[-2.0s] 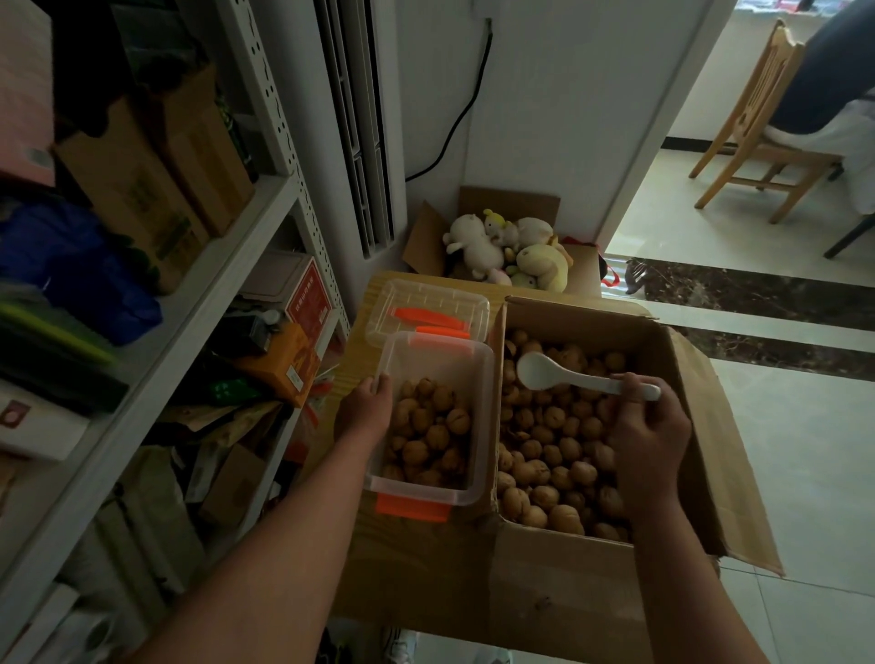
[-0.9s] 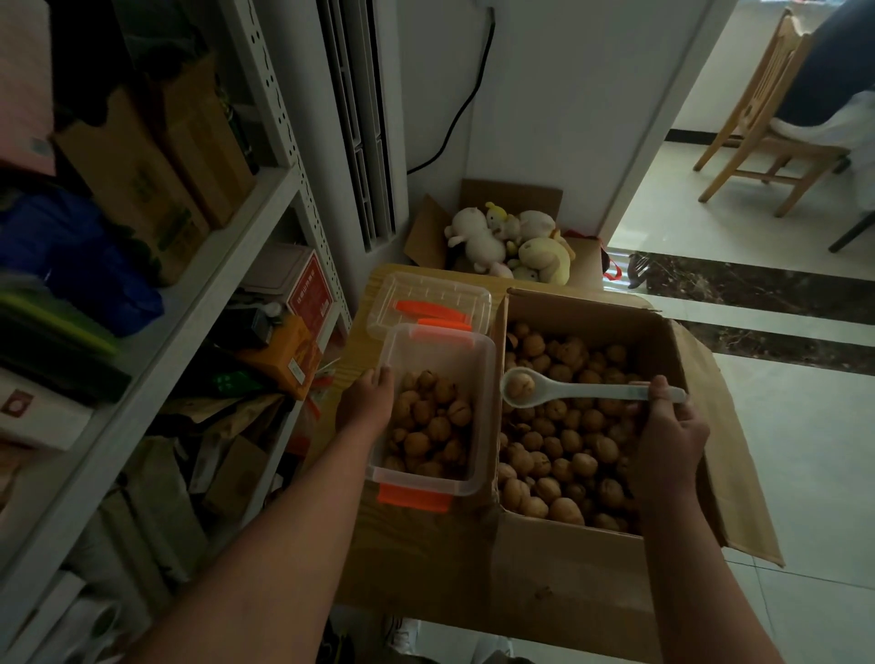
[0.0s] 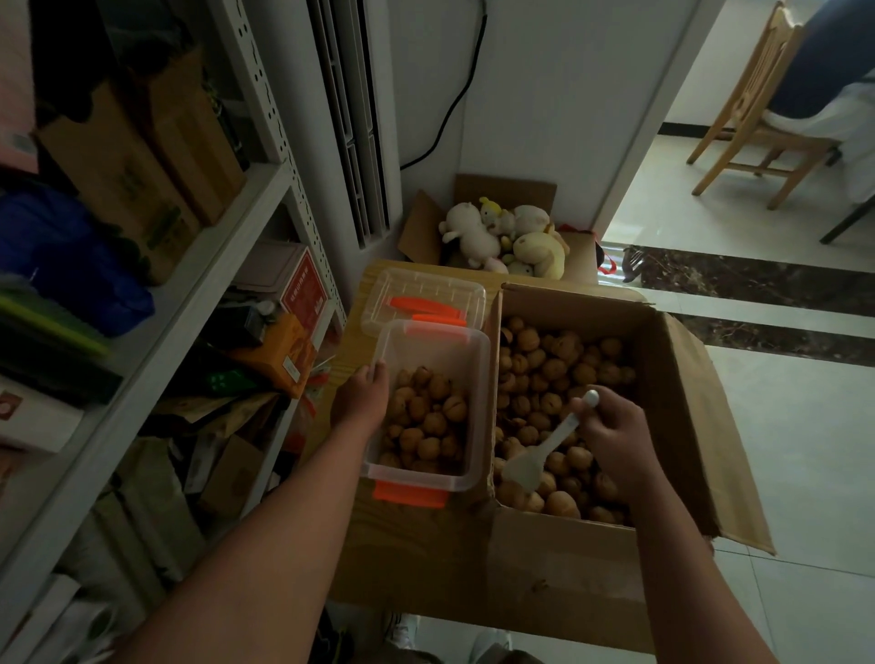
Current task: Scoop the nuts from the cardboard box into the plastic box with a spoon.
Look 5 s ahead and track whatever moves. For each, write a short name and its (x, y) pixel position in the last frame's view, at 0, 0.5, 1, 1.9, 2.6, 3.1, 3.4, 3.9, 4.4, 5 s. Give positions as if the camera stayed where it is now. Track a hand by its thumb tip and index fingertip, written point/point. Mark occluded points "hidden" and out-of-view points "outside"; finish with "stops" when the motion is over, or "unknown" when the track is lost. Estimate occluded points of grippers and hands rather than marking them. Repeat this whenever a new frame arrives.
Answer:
white plastic spoon: (550, 442) (566, 437) (451, 421) (535, 443) (527, 383) (562, 364) (552, 433) (545, 445) (576, 394) (479, 391)
walnut: (510, 493) (510, 468) hidden hidden hidden hidden hidden hidden hidden hidden
walnut: hidden hidden (498, 472) (505, 475) (464, 392) hidden hidden hidden hidden hidden
walnut: hidden hidden hidden hidden hidden hidden hidden (498, 472) (506, 410) hidden
right hand: (573, 402)/(567, 413) (619, 382)/(604, 395) (483, 408)/(472, 410) (547, 406)/(544, 419) (582, 365)/(568, 374) (607, 368)/(591, 365) (573, 412)/(570, 421) (580, 412)/(572, 425) (646, 362)/(627, 375) (510, 373)/(500, 380)

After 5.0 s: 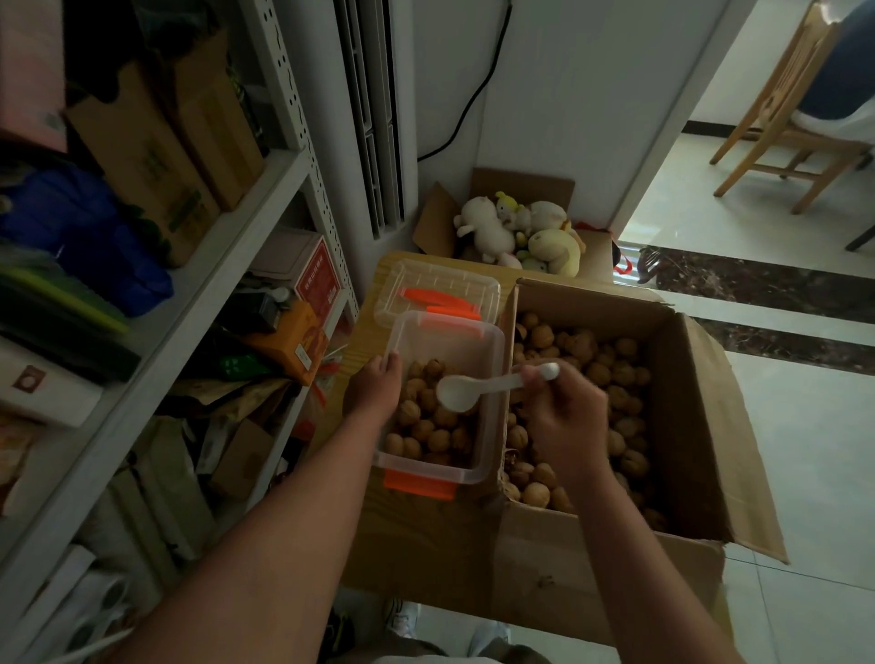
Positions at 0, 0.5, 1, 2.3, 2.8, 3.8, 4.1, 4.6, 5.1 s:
white plastic spoon: (494, 385) (586, 410) (566, 444) (580, 428) (578, 453) (589, 376) (589, 445) (586, 454) (550, 390)
walnut: hidden hidden hidden hidden hidden hidden hidden (531, 486) (484, 407)
right hand: (526, 367)/(516, 374) (616, 388)/(610, 390) (608, 415)/(595, 422) (609, 397)/(600, 399) (612, 410)/(601, 417) (644, 367)/(622, 367) (604, 419)/(596, 419) (633, 410)/(621, 418) (615, 361)/(599, 369)

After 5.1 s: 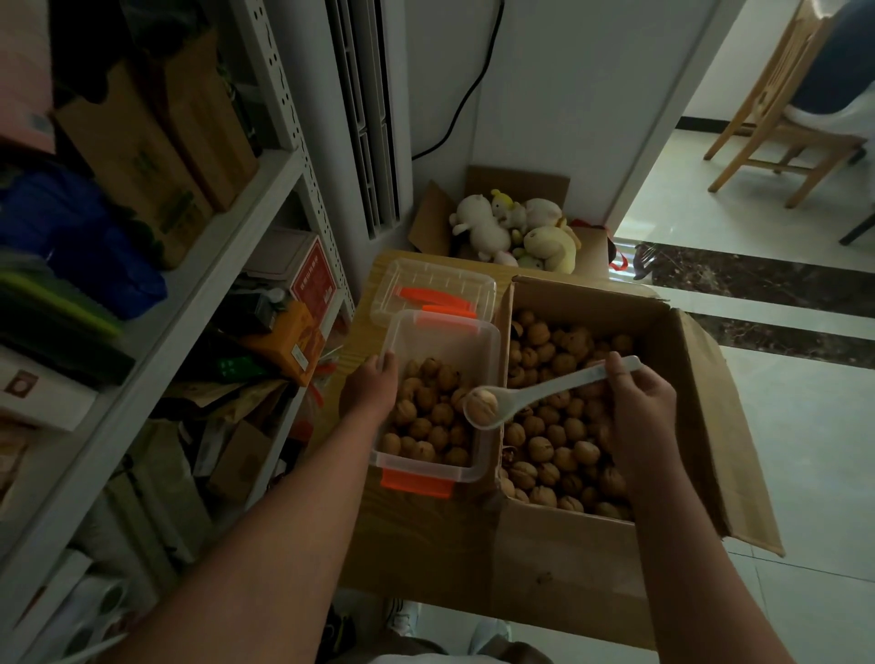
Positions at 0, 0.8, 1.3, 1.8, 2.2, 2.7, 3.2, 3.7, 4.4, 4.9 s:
white plastic spoon: (547, 387) (558, 344) (569, 410) (576, 423) (586, 374) (489, 345) (563, 334) (560, 416) (574, 403) (485, 346)
walnut: hidden hidden (525, 424) (520, 418) (525, 371) (446, 341) hidden hidden hidden hidden
walnut: hidden hidden hidden hidden hidden hidden hidden hidden (516, 394) (438, 341)
right hand: (611, 358)/(595, 365) (576, 366)/(569, 355) (585, 398)/(580, 407) (624, 416)/(611, 420) (655, 367)/(638, 371) (520, 347)/(510, 341) (601, 348)/(590, 335) (584, 405)/(574, 410) (628, 403)/(615, 404) (520, 358)/(510, 345)

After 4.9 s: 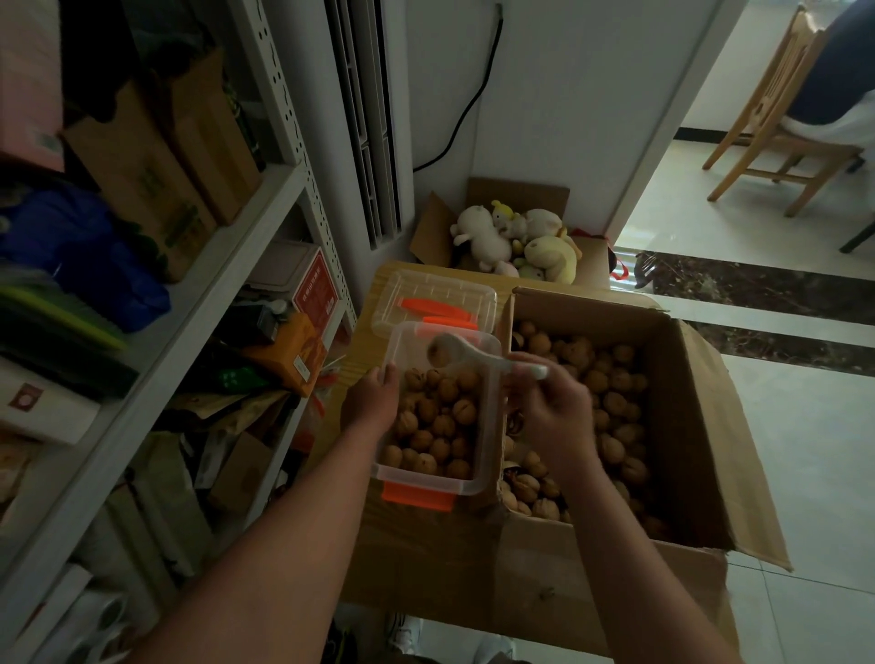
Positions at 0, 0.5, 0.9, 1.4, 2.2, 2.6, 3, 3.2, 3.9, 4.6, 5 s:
white plastic spoon: (485, 359) (585, 378) (550, 433) (588, 379) (540, 351) (563, 431) (580, 442) (582, 429) (509, 366) (585, 418) (580, 432)
walnut: hidden hidden (510, 447) (526, 369) hidden hidden hidden hidden hidden hidden hidden
walnut: hidden hidden hidden (536, 463) (536, 463) (536, 463) (527, 452) (523, 430) hidden hidden hidden
right hand: (520, 371)/(510, 358) (624, 373)/(611, 369) (577, 417)/(567, 427) (656, 379)/(641, 381) (575, 368)/(563, 353) (583, 420)/(572, 416) (625, 421)/(610, 430) (643, 416)/(626, 420) (543, 373)/(530, 364) (605, 415)/(596, 411) (606, 425)/(597, 415)

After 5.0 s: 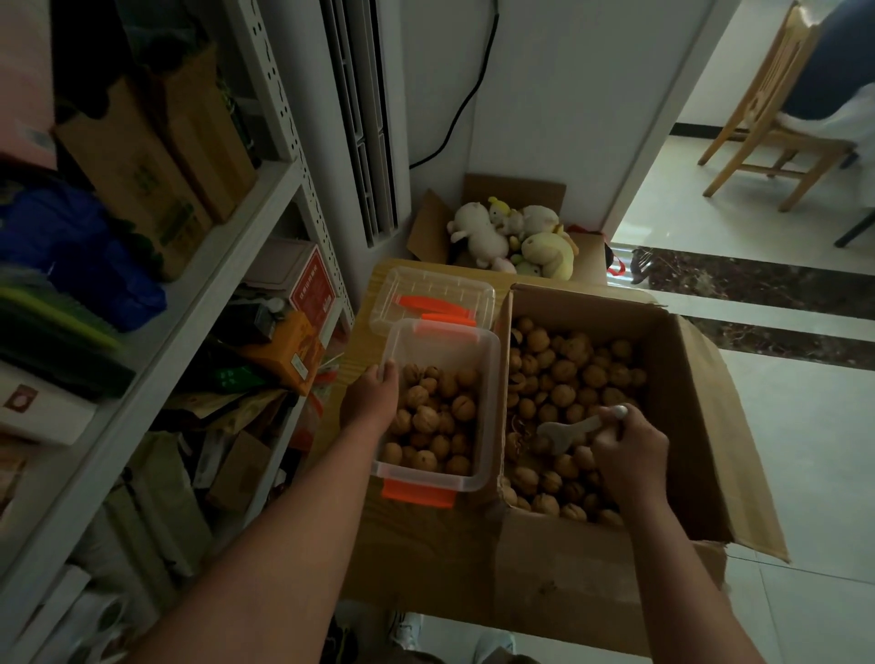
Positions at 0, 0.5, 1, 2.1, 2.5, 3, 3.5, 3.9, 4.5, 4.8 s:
white plastic spoon: (580, 427) (579, 423) (540, 355) (606, 446) (605, 444) (545, 377) (579, 369) (589, 427) (596, 411) (589, 357)
walnut: (541, 444) (517, 430) (480, 357) hidden hidden hidden hidden hidden hidden hidden
walnut: hidden (581, 450) (581, 450) (567, 468) (543, 459) (479, 382) (465, 385) stops
walnut: hidden hidden hidden hidden hidden hidden hidden hidden (536, 411) (523, 357)
right hand: (605, 420)/(596, 411) (637, 407)/(624, 413) (586, 350)/(570, 346) (633, 429)/(624, 425) (659, 420)/(651, 423) (614, 356)/(595, 362) (654, 355)/(634, 362) (618, 415)/(607, 405) (663, 398)/(646, 404) (668, 343)/(647, 350)

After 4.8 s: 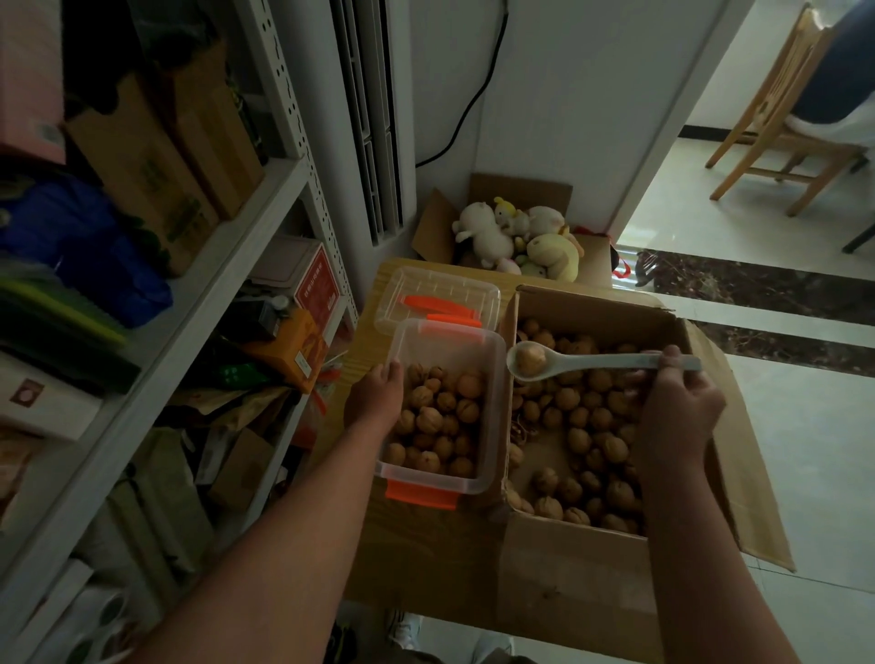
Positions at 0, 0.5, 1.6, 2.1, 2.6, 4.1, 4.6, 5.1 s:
white plastic spoon: (596, 361) (565, 343) (603, 388) (529, 335) (581, 428) (493, 351) (578, 431) (591, 466)
right hand: (677, 348)/(656, 355) (596, 362)/(586, 346) (678, 376)/(660, 380) (552, 355)/(547, 333) (605, 420)/(593, 410) (513, 369)/(508, 353) (605, 414)/(596, 411) (619, 422)/(610, 433)

